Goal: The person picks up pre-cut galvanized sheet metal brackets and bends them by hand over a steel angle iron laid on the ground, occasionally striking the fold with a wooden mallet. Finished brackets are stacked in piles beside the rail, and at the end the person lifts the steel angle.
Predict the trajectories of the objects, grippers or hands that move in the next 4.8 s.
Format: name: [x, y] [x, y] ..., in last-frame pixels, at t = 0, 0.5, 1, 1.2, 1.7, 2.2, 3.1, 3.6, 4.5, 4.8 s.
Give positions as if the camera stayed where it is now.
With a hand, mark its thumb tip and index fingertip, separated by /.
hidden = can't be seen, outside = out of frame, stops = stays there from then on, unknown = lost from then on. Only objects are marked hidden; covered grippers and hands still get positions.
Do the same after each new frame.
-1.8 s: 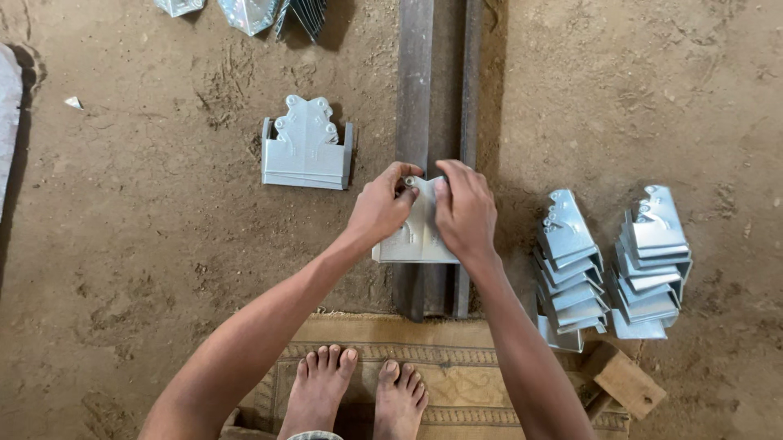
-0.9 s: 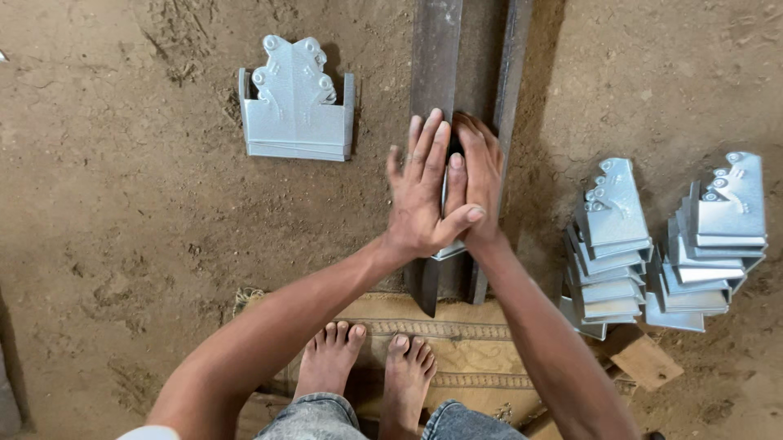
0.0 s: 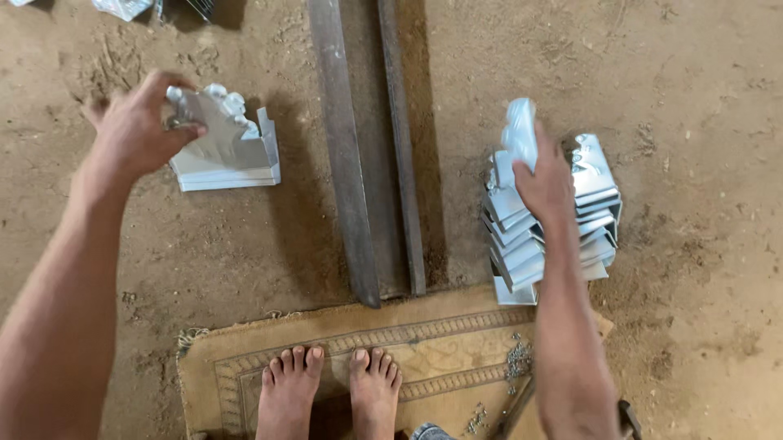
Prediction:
galvanized sheet metal bracket: [521, 134] [508, 169] [508, 169] [508, 169] [508, 169] [508, 169] hidden hidden hidden hidden
galvanized sheet metal bracket: [223, 134] [364, 207] [364, 210] [367, 211] [365, 205] [359, 210] [513, 153] stops
galvanized sheet metal bracket: [229, 178] [229, 178] [229, 178] [229, 178] [229, 178] [235, 147] [358, 209] [366, 216] [355, 221] [367, 237]
left hand: [205, 139]/[188, 91] [351, 167]/[345, 149] [352, 171]/[348, 153] [354, 171]/[348, 154] [384, 194]/[345, 138] [268, 159]/[241, 74] [340, 176]/[339, 151] [353, 185]/[349, 160] [356, 180]/[350, 151] [397, 197]/[371, 140]
right hand: [517, 167]/[540, 129] [390, 146]/[390, 118] [368, 150]/[369, 132] [367, 151]/[367, 133] [370, 163]/[367, 136] [358, 236]/[387, 194] [442, 200]/[439, 178] [438, 204]/[437, 186] [365, 166]/[367, 135] [357, 179]/[367, 150]

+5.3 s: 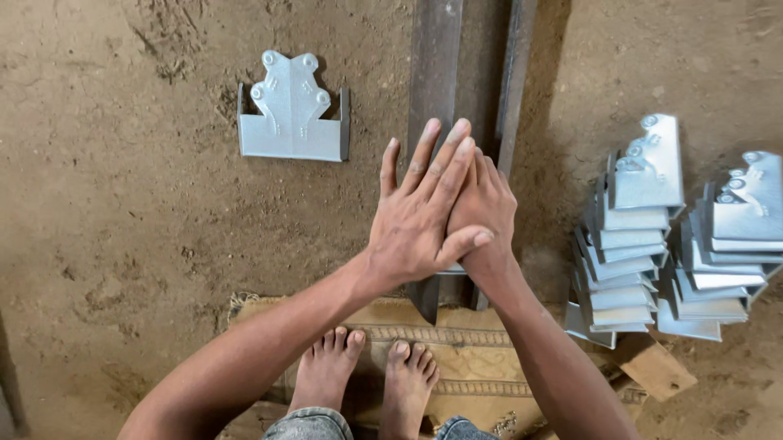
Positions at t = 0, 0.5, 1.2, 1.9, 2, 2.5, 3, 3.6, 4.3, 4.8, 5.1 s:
galvanized sheet metal bracket: [450, 251] [447, 234] [553, 212] [541, 189] [672, 166] [777, 166] [775, 178] stops
galvanized sheet metal bracket: [291, 112] [291, 112] [300, 103] [288, 128] [287, 129] [440, 203] [442, 201] [455, 204] [448, 205] [430, 201] [435, 204]
left hand: [486, 235]/[458, 144] [474, 223]/[456, 137] [280, 137]/[277, 29] [268, 120]/[241, 74] [262, 116]/[237, 69] [415, 157]/[425, 116] [430, 157]/[430, 122] [468, 183]/[448, 111] [465, 204]/[440, 119] [336, 190]/[310, 137] [392, 206]/[384, 159]
right hand: [442, 182]/[459, 147] [458, 160]/[465, 125] [607, 221]/[623, 179] [552, 226]/[584, 194] [672, 218]/[721, 189] [737, 178]/outside [471, 141]/[471, 115] [461, 133]/[470, 103] [459, 144]/[465, 96] [413, 229]/[462, 190] [416, 235]/[486, 199]

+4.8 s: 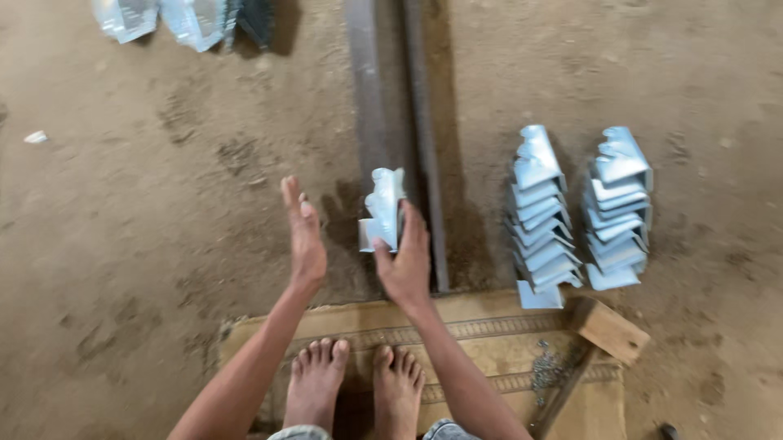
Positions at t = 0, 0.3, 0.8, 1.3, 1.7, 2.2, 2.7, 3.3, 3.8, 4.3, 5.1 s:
galvanized sheet metal bracket: [383, 213] [386, 212] [662, 118] [614, 147] stops
long steel rail: [398, 144] [398, 144] [398, 144] [398, 144] [393, 99] [391, 93] [365, 99] [350, 81] [336, 82] [353, 74] [357, 107]
left hand: [308, 207]/[285, 179] [354, 221]/[345, 192] [305, 220]/[308, 197] [398, 260]/[358, 237] [409, 265]/[367, 225] [392, 270]/[367, 223] [358, 273]/[362, 233] [388, 238]/[358, 205] [380, 226]/[337, 209] [379, 205]/[361, 210] [330, 319]/[321, 297]
right hand: [374, 239]/[406, 201] [376, 240]/[424, 203] [636, 145]/[697, 113] [563, 189]/[588, 167] [432, 248]/[451, 237] [422, 255]/[442, 244] [390, 265]/[417, 242] [368, 260]/[410, 219] [344, 265]/[393, 220] [371, 272]/[410, 218] [416, 321]/[458, 284]

